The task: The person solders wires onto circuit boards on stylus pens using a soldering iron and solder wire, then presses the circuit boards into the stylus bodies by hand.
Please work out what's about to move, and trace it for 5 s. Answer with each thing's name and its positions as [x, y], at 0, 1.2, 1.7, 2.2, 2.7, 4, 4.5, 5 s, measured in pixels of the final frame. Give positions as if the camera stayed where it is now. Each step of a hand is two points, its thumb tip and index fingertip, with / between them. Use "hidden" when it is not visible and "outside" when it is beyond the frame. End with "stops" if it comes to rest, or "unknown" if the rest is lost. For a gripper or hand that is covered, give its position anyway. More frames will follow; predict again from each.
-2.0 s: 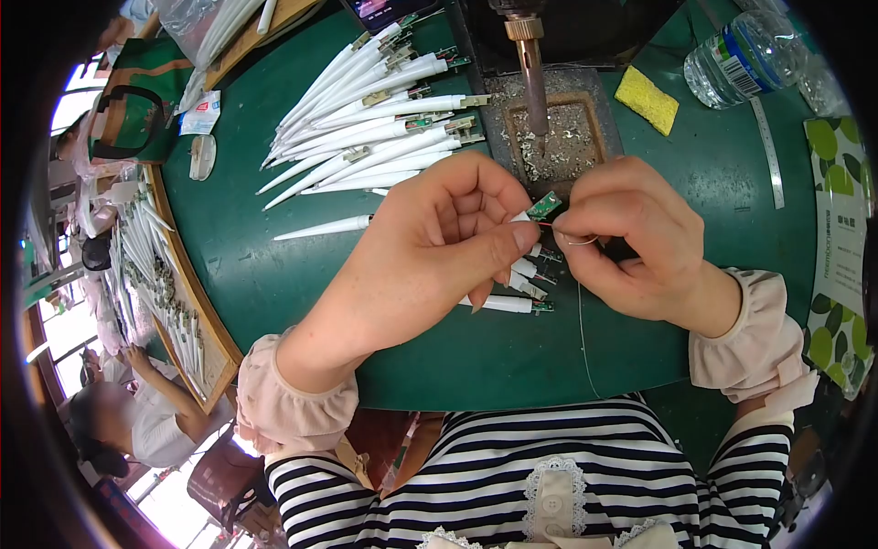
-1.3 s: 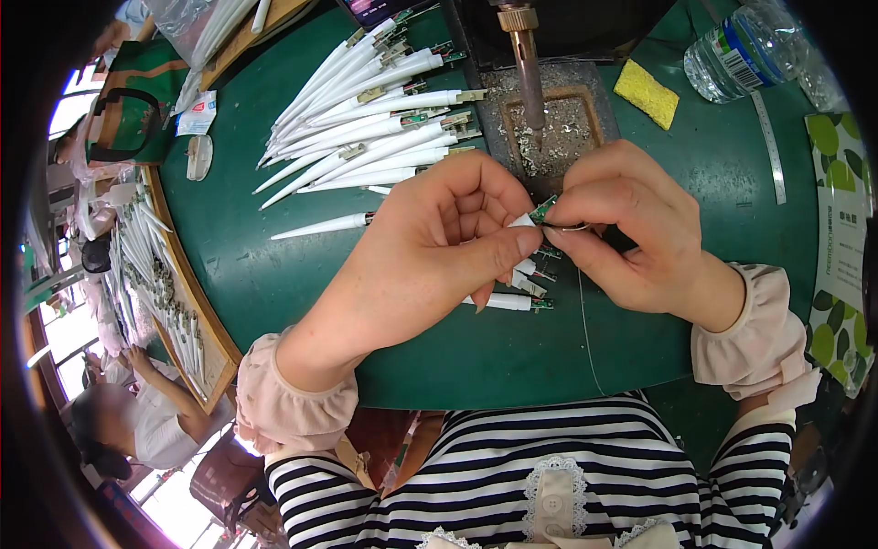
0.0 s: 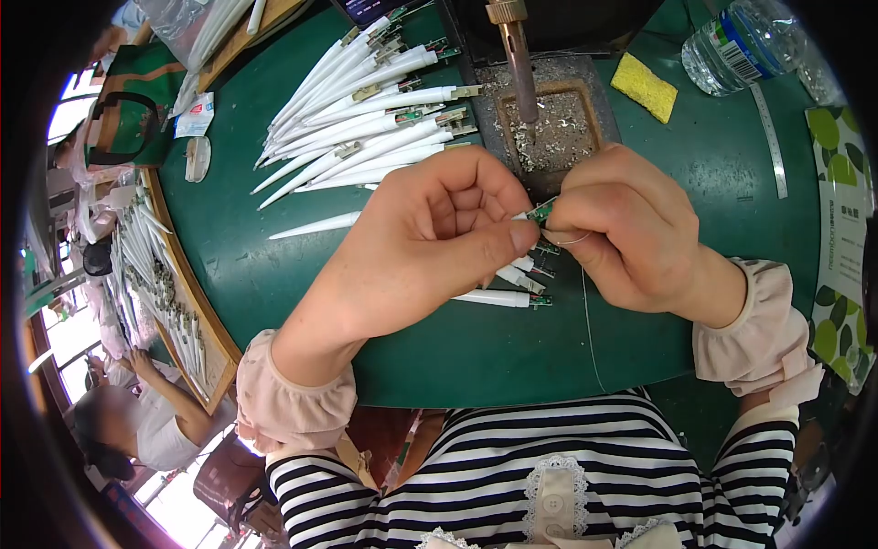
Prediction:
white stylus pen with green circuit board: [525, 217] [518, 149] [517, 142] [527, 156] [537, 171] [517, 206] [527, 183] [530, 171]
thin solder wire: [586, 305] [586, 272] [579, 269] [589, 271] [590, 282] [594, 281] [585, 274] [600, 267]
left hand: [533, 233]/[521, 214] [510, 160]/[507, 156] [511, 154]/[505, 154] [515, 168]/[510, 167] [520, 176]/[521, 180] [542, 217]/[532, 196] [529, 200]/[517, 192] [527, 186]/[519, 177]
right hand: [558, 228]/[564, 215] [567, 157]/[570, 145] [568, 154]/[570, 137] [581, 152]/[582, 136] [557, 202]/[562, 179] [558, 185]/[568, 170] [569, 177]/[573, 146] [580, 146]/[585, 142]

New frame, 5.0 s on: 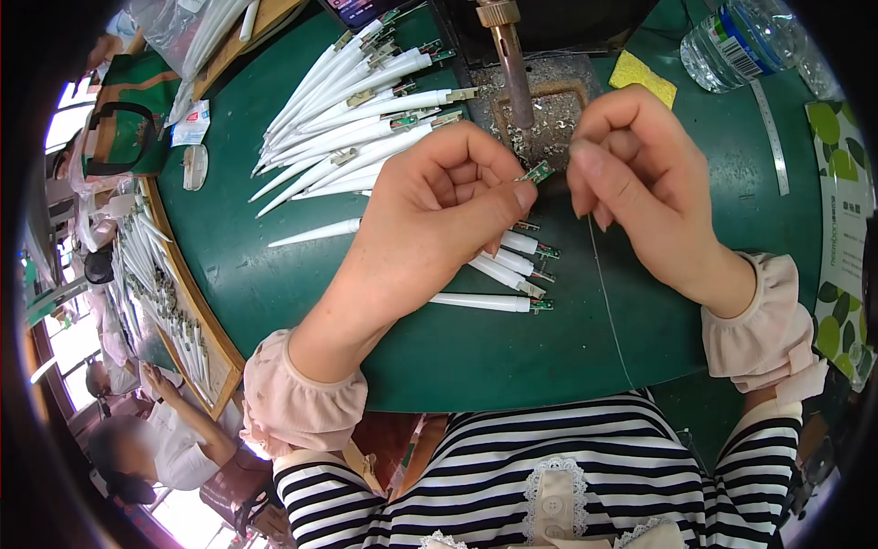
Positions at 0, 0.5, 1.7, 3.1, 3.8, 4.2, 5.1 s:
white stylus pen with green circuit board: [530, 177] [533, 164] [472, 227] [532, 158] [528, 160] [528, 163] [480, 230]
thin solder wire: [601, 274] [591, 277] [586, 274] [606, 288] [609, 291] [604, 288] [592, 278]
left hand: [527, 192]/[518, 184] [519, 174]/[514, 173] [510, 158]/[510, 161] [518, 172]/[515, 166] [522, 178]/[517, 169] [523, 180]/[514, 169] [511, 160]/[522, 170]
right hand: [580, 151]/[585, 146] [560, 174]/[567, 159] [568, 154]/[572, 140] [568, 188]/[558, 168] [568, 186]/[558, 163] [561, 192]/[559, 170] [567, 183]/[571, 141]

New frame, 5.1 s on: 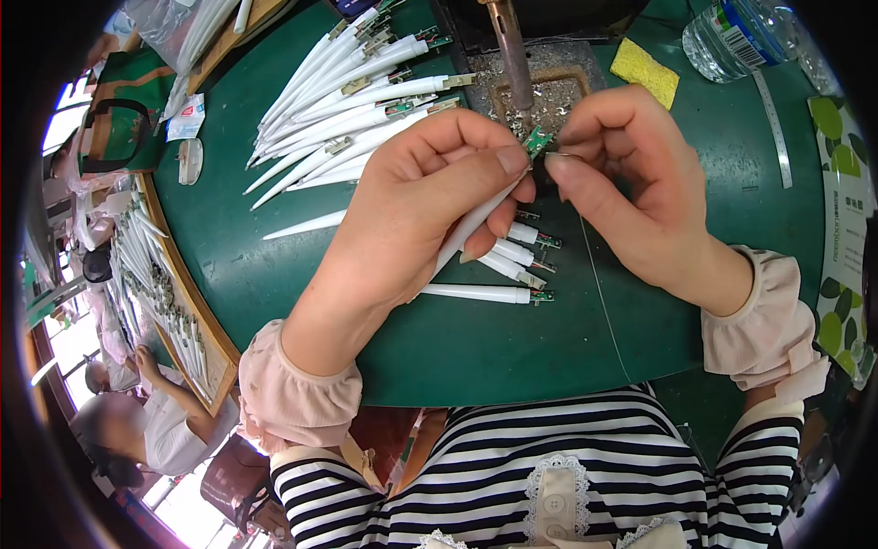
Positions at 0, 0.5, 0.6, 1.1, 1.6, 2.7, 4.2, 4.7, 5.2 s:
white stylus pen with green circuit board: [475, 218] [467, 234] [461, 242] [472, 217] [473, 215] [478, 232] [478, 238] [531, 163] [519, 139]
thin solder wire: [593, 269] [585, 268] [584, 268] [569, 267] [566, 266] [593, 277] [603, 283] [590, 261] [581, 263]
left hand: [507, 145]/[519, 155] [513, 164]/[519, 159] [513, 163]/[514, 159] [501, 138]/[514, 150] [499, 138]/[514, 150] [511, 166]/[530, 164] [521, 177]/[533, 173] [517, 179]/[517, 180] [507, 143]/[510, 162]
right hand: [566, 169]/[570, 126] [554, 172]/[556, 129] [553, 166]/[556, 128] [561, 147]/[564, 129] [557, 148]/[560, 128] [553, 183]/[563, 161] [565, 182]/[575, 166] [584, 130]/[584, 95] [568, 140]/[571, 128]

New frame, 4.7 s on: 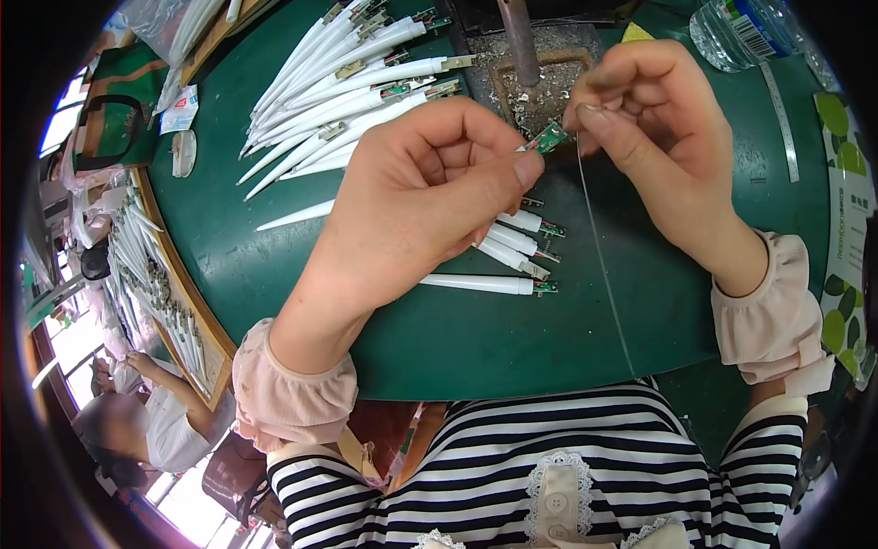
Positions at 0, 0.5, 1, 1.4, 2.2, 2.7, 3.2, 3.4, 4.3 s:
white stylus pen with green circuit board: [538, 143] [525, 117] [526, 110] [527, 127] [557, 266] [525, 247] stops
white stylus pen with green circuit board: [305, 214] [305, 214] [305, 214] [305, 214] [305, 214] [319, 210] [481, 215] [536, 183] [469, 210]
thin solder wire: [599, 250] [591, 252] [586, 249] [602, 246] [647, 256] [631, 269] [599, 314] [593, 308] [587, 294]
left hand: [522, 161]/[521, 163] [511, 122]/[514, 144] [509, 120]/[514, 137] [511, 136]/[512, 152] [532, 267]/[534, 252] [331, 221]/[325, 189] [505, 227]/[497, 175] [518, 218]/[511, 189] [518, 212]/[513, 190]
right hand: [593, 111]/[593, 74] [577, 120]/[579, 108] [579, 119]/[581, 100] [594, 102]/[590, 89] [611, 99]/[623, 101] [591, 131]/[605, 128] [583, 190]/[569, 153] [578, 188]/[566, 152] [563, 189]/[563, 155]

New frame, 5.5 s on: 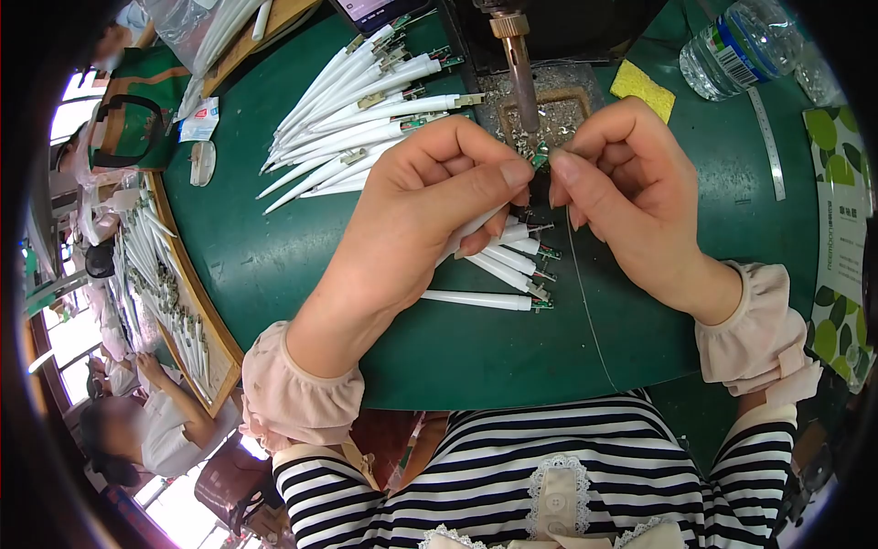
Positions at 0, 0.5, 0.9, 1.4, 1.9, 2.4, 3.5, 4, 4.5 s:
white stylus pen with green circuit board: [473, 224] [467, 230] [530, 183] [483, 223] [528, 191] [526, 159] [522, 160] [501, 238] [521, 229]
thin solder wire: [579, 277] [591, 279] [596, 284] [598, 304] [599, 303] [574, 276] [583, 273] [599, 263] [607, 270]
left hand: [515, 167]/[512, 174] [506, 169]/[507, 177] [529, 198]/[522, 192] [505, 229]/[508, 202] [516, 203]/[515, 195] [513, 165]/[514, 164] [514, 174]/[509, 166] [521, 242]/[527, 222] [521, 280]/[528, 221]
right hand: [563, 166]/[576, 153] [569, 171]/[577, 143] [559, 192]/[551, 152] [557, 216]/[557, 195] [576, 218]/[580, 179] [564, 165]/[567, 152] [582, 146]/[580, 136] [592, 140]/[596, 136] [596, 144]/[600, 136]

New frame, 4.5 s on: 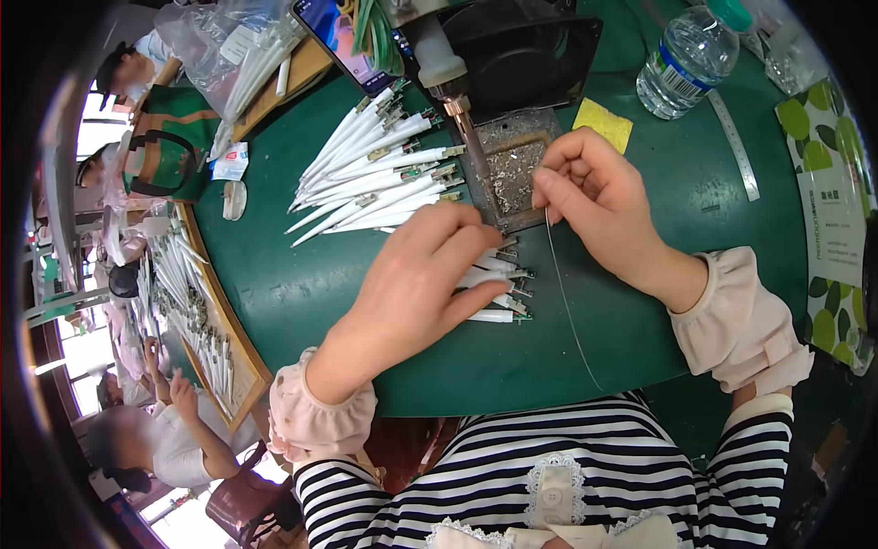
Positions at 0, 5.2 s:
right hand: [542, 179]/[546, 172] [540, 204]/[549, 204]

